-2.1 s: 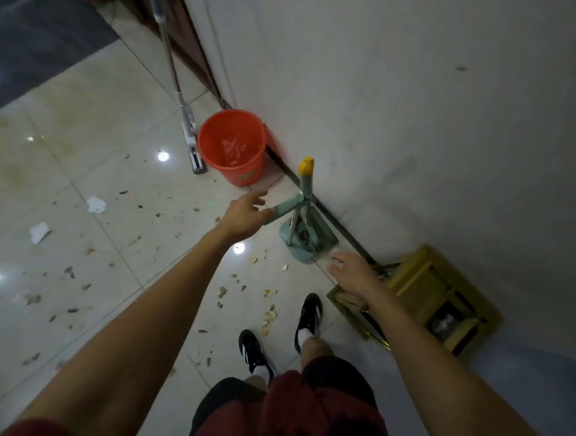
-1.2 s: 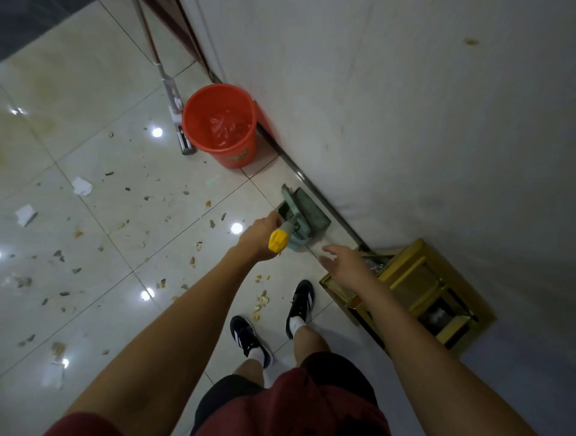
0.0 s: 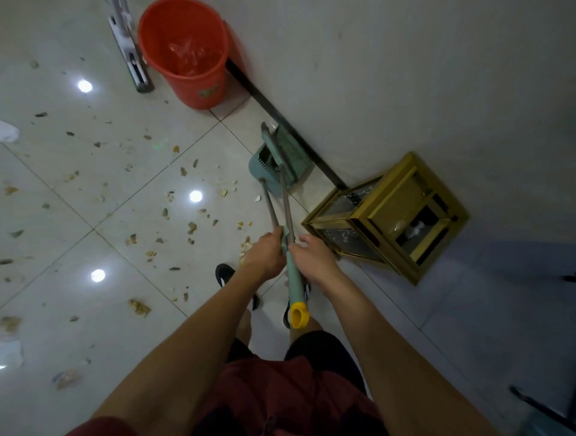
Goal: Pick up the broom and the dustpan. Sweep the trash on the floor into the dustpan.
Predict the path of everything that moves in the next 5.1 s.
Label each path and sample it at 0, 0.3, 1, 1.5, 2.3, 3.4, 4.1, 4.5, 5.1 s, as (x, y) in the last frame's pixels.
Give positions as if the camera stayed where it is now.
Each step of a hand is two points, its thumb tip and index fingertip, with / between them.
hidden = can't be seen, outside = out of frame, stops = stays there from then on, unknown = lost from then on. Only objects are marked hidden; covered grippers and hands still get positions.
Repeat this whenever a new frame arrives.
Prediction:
green broom with yellow handle tip: (284, 193) (302, 196) (326, 201) (323, 200) (290, 230) (163, 286) (238, 322) (271, 330) (147, 358)
green long-handled dustpan: (277, 162) (290, 165) (294, 171) (275, 192) (186, 261) (88, 325) (156, 392) (164, 395) (46, 408)
nut shells and crumbs: (245, 246) (245, 246) (245, 246) (245, 246) (245, 246) (245, 246) (245, 246) (245, 246) (143, 265)
left hand: (289, 251)/(283, 233) (301, 253)/(298, 230) (294, 250)/(296, 234) (273, 248)/(270, 234) (178, 316)/(175, 302) (79, 375)/(84, 356) outside/(142, 417) (141, 435)/(146, 421) outside/(38, 427)
right hand: (286, 243)/(294, 237) (308, 251)/(301, 254) (343, 267)/(340, 257) (339, 263)/(339, 257) (305, 263)/(307, 256) (190, 324)/(189, 327) (276, 353)/(268, 350) (287, 368)/(288, 357) (169, 394)/(172, 384)

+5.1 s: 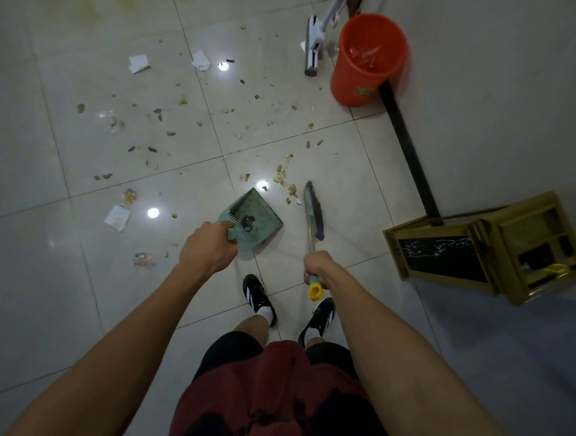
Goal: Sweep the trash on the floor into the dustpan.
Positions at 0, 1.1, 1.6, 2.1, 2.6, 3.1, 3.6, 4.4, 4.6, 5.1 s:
green broom with yellow handle tip: (311, 232) (350, 290) (307, 286) (217, 229) (174, 211) (198, 235) (232, 320) (292, 291) (283, 263) (271, 217)
green long-handled dustpan: (251, 220) (282, 285) (239, 281) (138, 242) (118, 242) (160, 296) (240, 395) (316, 353) (309, 312) (296, 255)
nut shells and crumbs: (288, 184) (266, 197) (266, 197) (231, 179) (180, 194) (205, 183) stops
left hand: (229, 240)/(235, 233) (261, 306)/(266, 291) (212, 299)/(220, 291) (111, 269)/(120, 262) (97, 274)/(102, 264) (163, 342)/(163, 329) (258, 425)/(255, 412) (333, 387)/(329, 382) (331, 338)/(324, 333) (314, 280)/(309, 278)
right hand: (311, 269)/(306, 268) (355, 336)/(347, 332) (305, 329)/(301, 328) (223, 260)/(221, 258) (203, 236)/(198, 239) (237, 247)/(237, 248) (272, 296)/(275, 297) (319, 254)/(321, 250) (309, 214)/(308, 213) (292, 177)/(289, 179)

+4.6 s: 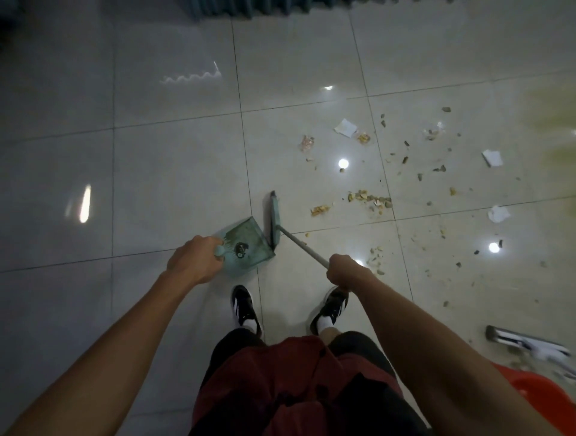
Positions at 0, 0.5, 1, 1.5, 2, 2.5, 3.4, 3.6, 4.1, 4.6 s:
green broom with yellow handle tip: (290, 236) (334, 234) (401, 237) (415, 212) (354, 150) (293, 90) (389, 167) (410, 182) (414, 155) (350, 81)
green long-handled dustpan: (245, 245) (297, 244) (355, 238) (369, 215) (314, 151) (259, 91) (343, 134) (365, 146) (372, 133) (300, 60)
nut shells and crumbs: (370, 200) (370, 200) (371, 200) (376, 197) (370, 195) (370, 195) (377, 195) (382, 201) (377, 193) (377, 193)
left hand: (218, 258)/(224, 255) (273, 254)/(274, 251) (326, 237)/(327, 240) (339, 218)/(341, 218) (284, 160)/(288, 159) (233, 94)/(237, 98) (318, 130)/(324, 131) (338, 140)/(342, 141) (342, 124)/(346, 126) (272, 57)/(279, 61)
right hand: (333, 270)/(334, 270) (372, 261)/(369, 260) (440, 273)/(435, 270) (449, 260)/(444, 253) (387, 193)/(388, 193) (318, 127)/(316, 131) (404, 213)/(402, 211) (423, 230)/(422, 229) (417, 207)/(416, 208) (363, 124)/(364, 129)

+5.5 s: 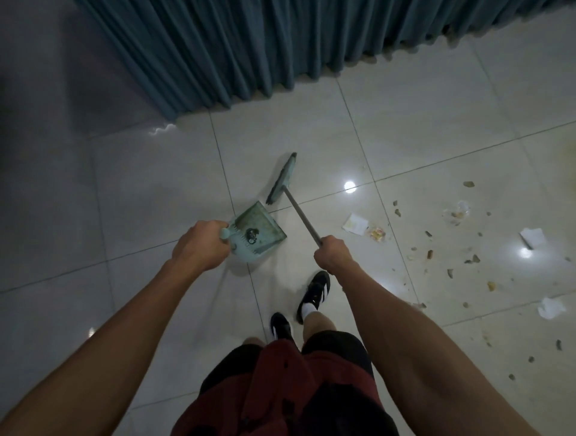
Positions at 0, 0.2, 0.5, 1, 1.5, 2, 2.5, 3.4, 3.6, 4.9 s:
green broom with yellow handle tip: (293, 202) (290, 194) (298, 198) (345, 242) (429, 318) (469, 385) (471, 323) (382, 132) (394, 138) (536, 345)
green long-handled dustpan: (256, 233) (254, 218) (252, 219) (282, 231) (378, 289) (441, 348) (425, 296) (341, 123) (352, 126) (524, 304)
orange snack wrapper: (376, 234) (376, 234) (376, 234) (376, 234) (459, 296) (512, 377) (446, 308) stops
left hand: (224, 242)/(227, 243) (228, 228)/(227, 227) (222, 221)/(225, 221) (251, 232)/(258, 235) (351, 279)/(360, 276) (422, 325)/(423, 325) (402, 275)/(405, 275) (315, 119)/(319, 124) (326, 119)/(328, 122) (510, 270)/(512, 275)
right hand: (321, 252)/(322, 248) (319, 236)/(319, 232) (328, 247)/(329, 244) (363, 303)/(366, 299) (434, 393)/(432, 383) outside (448, 394)/(446, 382) (387, 180)/(386, 182) (394, 189)/(395, 190) (509, 399)/(510, 394)

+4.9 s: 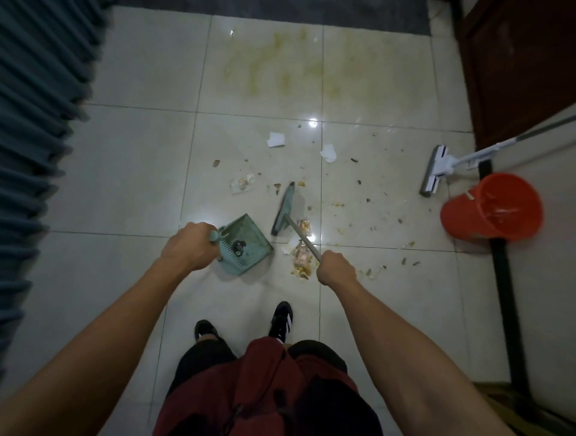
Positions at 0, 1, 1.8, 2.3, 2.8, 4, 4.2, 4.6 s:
green broom with yellow handle tip: (296, 229) (161, 146) (184, 127) (213, 167) (261, 216) (196, 90) (194, 73) (220, 56)
green long-handled dustpan: (243, 245) (94, 163) (125, 124) (146, 148) (204, 193) (136, 84) (141, 65) (173, 42)
clear plastic wrapper: (242, 183) (242, 183) (242, 183) (265, 196) (295, 224) hidden hidden hidden
left hand: (213, 244)/(213, 248) (62, 172)/(73, 171) (95, 124)/(102, 125) (118, 143)/(128, 146) (181, 185)/(193, 186) (108, 74)/(112, 77) (115, 59)/(116, 62) (148, 29)/(150, 32)
right hand: (326, 268)/(326, 263) (192, 180)/(199, 182) (208, 160)/(212, 161) (227, 209)/(232, 209) (268, 266)/(272, 263) (214, 131)/(216, 134) (214, 109)/(218, 111) (236, 90)/(239, 92)

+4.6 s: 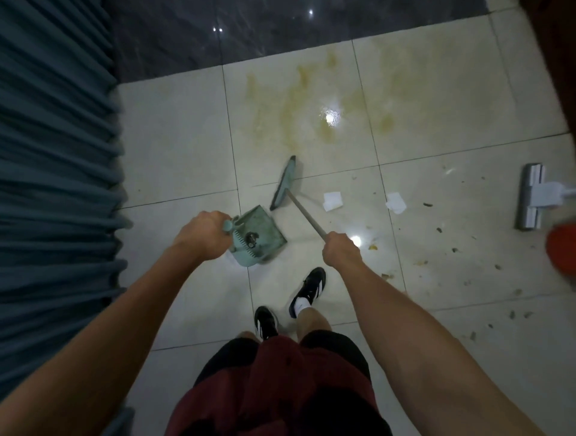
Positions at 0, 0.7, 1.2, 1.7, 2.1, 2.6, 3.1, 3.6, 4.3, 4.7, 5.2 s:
green broom with yellow handle tip: (297, 203) (345, 261) (406, 359) (421, 359) (392, 248) (363, 171) (402, 200) (457, 271) (518, 310) (530, 227) (523, 117)
green long-handled dustpan: (256, 236) (289, 255) (340, 330) (373, 358) (337, 262) (314, 188) (359, 199) (431, 245) (492, 277) (499, 199) (510, 86)
folded white paper scrap: (332, 200) (362, 253) (414, 343) (395, 286) stops
nut shells and crumbs: (396, 334) (396, 334) (388, 319) (378, 306) stops
left hand: (225, 233)/(228, 237) (266, 245)/(265, 248) (316, 316)/(320, 316) (349, 336)/(350, 337) (311, 248)/(313, 251) (292, 184)/(295, 185) (332, 191)/(333, 191) (406, 225)/(411, 228) (478, 240)/(478, 243) (480, 167)/(478, 170) (489, 66)/(483, 71)
right hand: (332, 250)/(331, 244) (360, 325)/(361, 320) outside/(409, 420) (419, 434)/(421, 419) (403, 323)/(400, 313) (379, 227)/(376, 227) (416, 260)/(414, 257) (454, 337)/(452, 333) (488, 369)/(484, 363) (505, 290)/(496, 285) (504, 165)/(502, 172)

